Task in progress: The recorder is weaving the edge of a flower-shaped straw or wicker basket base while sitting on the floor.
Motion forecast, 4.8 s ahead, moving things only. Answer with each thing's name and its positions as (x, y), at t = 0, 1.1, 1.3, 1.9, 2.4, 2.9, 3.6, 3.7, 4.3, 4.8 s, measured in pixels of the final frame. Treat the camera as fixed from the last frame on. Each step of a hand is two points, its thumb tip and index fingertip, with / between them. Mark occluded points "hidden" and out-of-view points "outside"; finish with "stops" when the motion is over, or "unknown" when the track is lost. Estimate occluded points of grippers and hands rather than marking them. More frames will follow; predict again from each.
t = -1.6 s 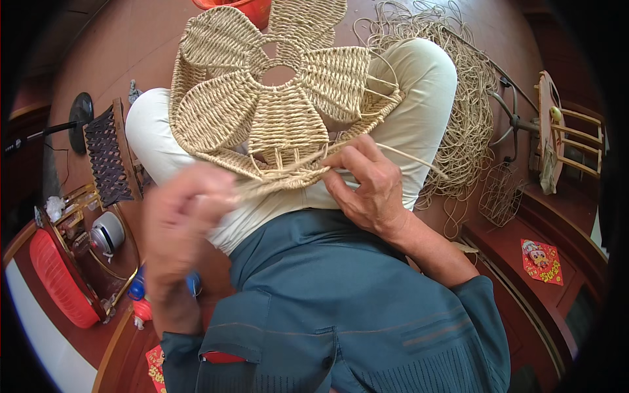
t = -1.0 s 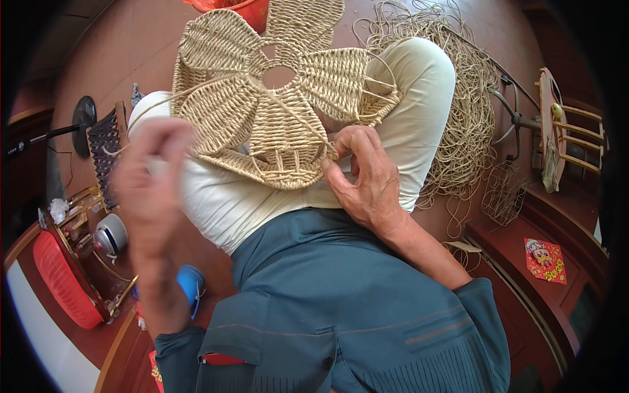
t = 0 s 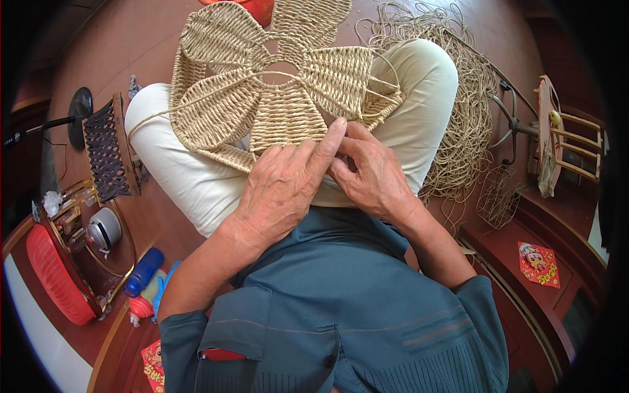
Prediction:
straw weaving cord: (251, 77) (286, 85) (245, 96) (237, 103) (235, 103) (243, 102) (163, 186) (159, 191) (197, 157) (190, 158)
left hand: (311, 166)/(338, 122) (271, 126)/(274, 114) (297, 142)/(305, 123) (269, 163)/(262, 113) (273, 162)/(271, 113) (210, 151)/(217, 136) (66, 171)/(68, 174) (68, 169)/(67, 170) (242, 172)/(247, 128) (250, 151)/(254, 126)
right hand: (334, 157)/(337, 154) (303, 185)/(297, 166) (296, 188)/(292, 165) (299, 194)/(297, 166) (303, 192)/(295, 168) (298, 193)/(294, 164) (263, 164)/(278, 170) (263, 164)/(276, 169) (263, 166)/(275, 168) (278, 166)/(274, 156)

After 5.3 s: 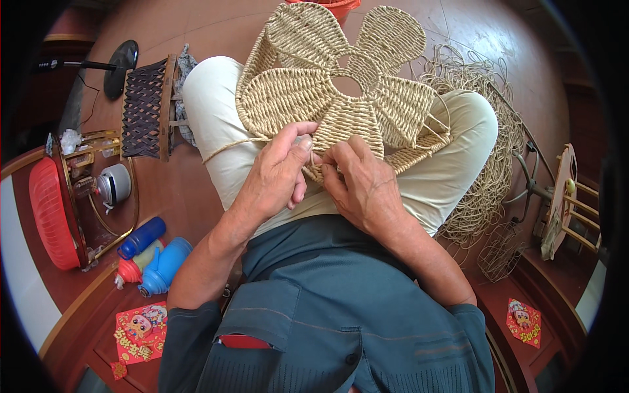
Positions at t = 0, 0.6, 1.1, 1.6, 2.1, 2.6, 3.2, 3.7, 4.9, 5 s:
straw weaving cord: (241, 141) (244, 154) (231, 158) (213, 162) (234, 144) (242, 158) (245, 163) (264, 175) (221, 190) (219, 190)
left hand: (310, 139)/(314, 129) (311, 155)/(322, 134) (164, 133)/(173, 117) (169, 128)/(154, 100) (285, 172)/(298, 126) (309, 168)/(312, 135) (314, 165)/(330, 126) (143, 133)/(155, 123) (315, 167)/(321, 160) (321, 165)/(324, 160)
right hand: (327, 169)/(334, 162) (322, 168)/(338, 168) (326, 158)/(331, 167) (314, 161)/(325, 169) (314, 164)/(327, 171) (330, 171)/(332, 161) (329, 175)/(336, 177) (389, 184)/(380, 208) (377, 172)/(376, 130) (378, 173)/(374, 131)

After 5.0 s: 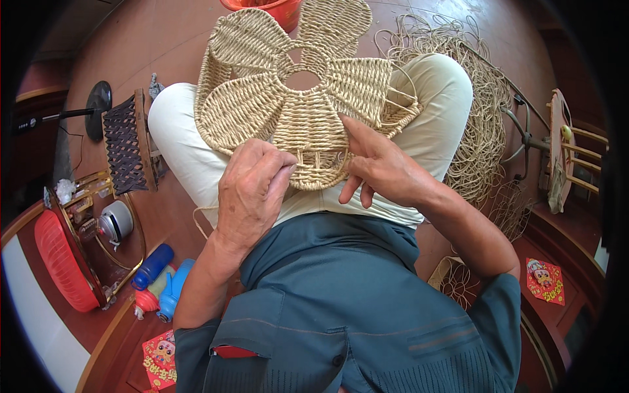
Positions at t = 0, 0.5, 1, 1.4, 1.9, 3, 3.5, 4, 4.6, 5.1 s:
straw weaving cord: (196, 212) (197, 212) (200, 211) (317, 154) (347, 158) (445, 136) (426, 164) (414, 148) (416, 149) (416, 154)
left hand: (289, 167)/(290, 162) (297, 166)/(297, 163) (320, 165)/(322, 160) (301, 160)/(302, 153) (233, 128)/(236, 120) (342, 168)/(328, 170) (345, 169)/(330, 169) (346, 163)/(332, 166) (347, 164)/(333, 169) (322, 171)/(329, 159)
right hand: (349, 162)/(340, 119) (347, 164)/(327, 138) (347, 164)/(327, 145) (336, 186)/(320, 115) (423, 151)/(409, 140) (545, 89)/(535, 74) (378, 176)/(366, 152) (366, 175)/(352, 129) (366, 173)/(345, 115) (365, 176)/(342, 117)

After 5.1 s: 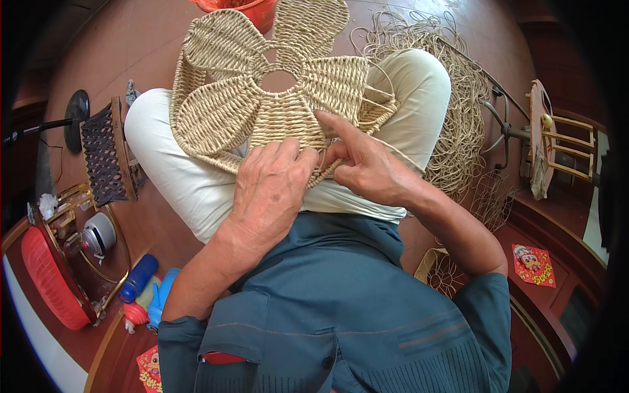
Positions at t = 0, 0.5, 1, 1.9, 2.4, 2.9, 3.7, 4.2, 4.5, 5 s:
straw weaving cord: (395, 150) (398, 150) (226, 85) (257, 48) (265, 70) (256, 110) (322, 103) (402, 106) (412, 109) (416, 125)
left hand: (301, 172)/(307, 159) (286, 185)/(283, 182) (129, 75)/(129, 91) (300, 166)/(315, 130) (311, 166)/(318, 151) (273, 174)/(262, 176) (220, 159)/(213, 173) (268, 158)/(265, 162) (229, 142)/(230, 145) (241, 161)/(244, 136)
right hand: (344, 174)/(319, 117) (324, 173)/(326, 159) (332, 161)/(338, 155) (328, 165)/(333, 161) (332, 165)/(333, 162) (305, 179)/(304, 165) (408, 101)/(408, 79) (319, 164)/(320, 154) (338, 163)/(342, 158) (320, 167)/(326, 164)

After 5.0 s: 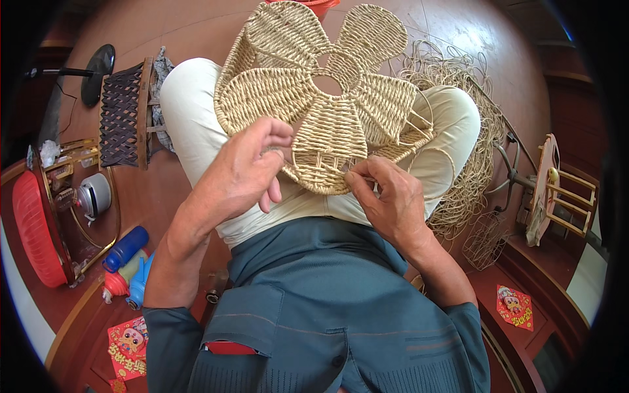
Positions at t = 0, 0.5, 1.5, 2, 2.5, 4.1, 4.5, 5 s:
straw weaving cord: (448, 157) (446, 160) (458, 143) (450, 154) (219, 160) (173, 122) (190, 103) (191, 96)
left hand: (281, 152)/(285, 129) (296, 169)/(292, 129) (293, 171)/(298, 127) (307, 165)/(310, 140) (160, 125)/(171, 130) (265, 164)/(278, 125) (285, 156)/(292, 127) (268, 157)/(287, 126)
right hand: (353, 176)/(360, 174) (350, 175)/(357, 176) (327, 167)/(333, 162) (317, 155)/(320, 151) (390, 124)/(384, 120) (297, 161)/(305, 165) (311, 167)/(312, 157) (311, 167)/(315, 160)

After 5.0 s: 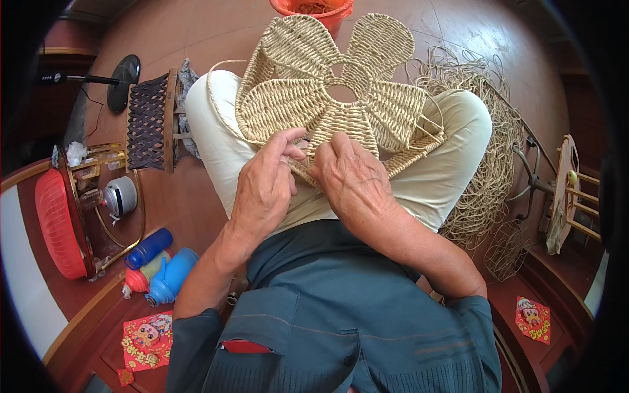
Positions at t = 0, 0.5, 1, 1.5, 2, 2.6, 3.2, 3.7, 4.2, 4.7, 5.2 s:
flower-shaped woven basket: (341, 109) (340, 110) (343, 109) (343, 109) (343, 109) (344, 109) (344, 108) (344, 108) (345, 109) (362, 108) (345, 110)
straw weaving cord: (213, 105) (259, 114) (299, 185) (220, 178) (205, 144) (215, 150) (217, 143) (219, 135) (299, 65) (380, 64) (432, 115)
left hand: (285, 162)/(303, 133) (307, 170)/(322, 150) (236, 193)/(237, 185) (323, 196)/(327, 183) (319, 166)/(322, 159) (331, 166)/(333, 166) (334, 172)/(334, 168) (336, 171)/(338, 167) (360, 173)/(365, 165) (276, 56)/(295, 57) (330, 170)/(331, 163)
right hand: (327, 172)/(331, 166) (324, 199)/(332, 186) (386, 177)/(384, 187) (348, 187)/(355, 188) (370, 178)/(366, 143) (373, 176)/(356, 156) (371, 178)/(353, 152) (364, 171)/(353, 145) (373, 178)/(366, 140) (427, 160)/(410, 186) (456, 145)/(450, 174)

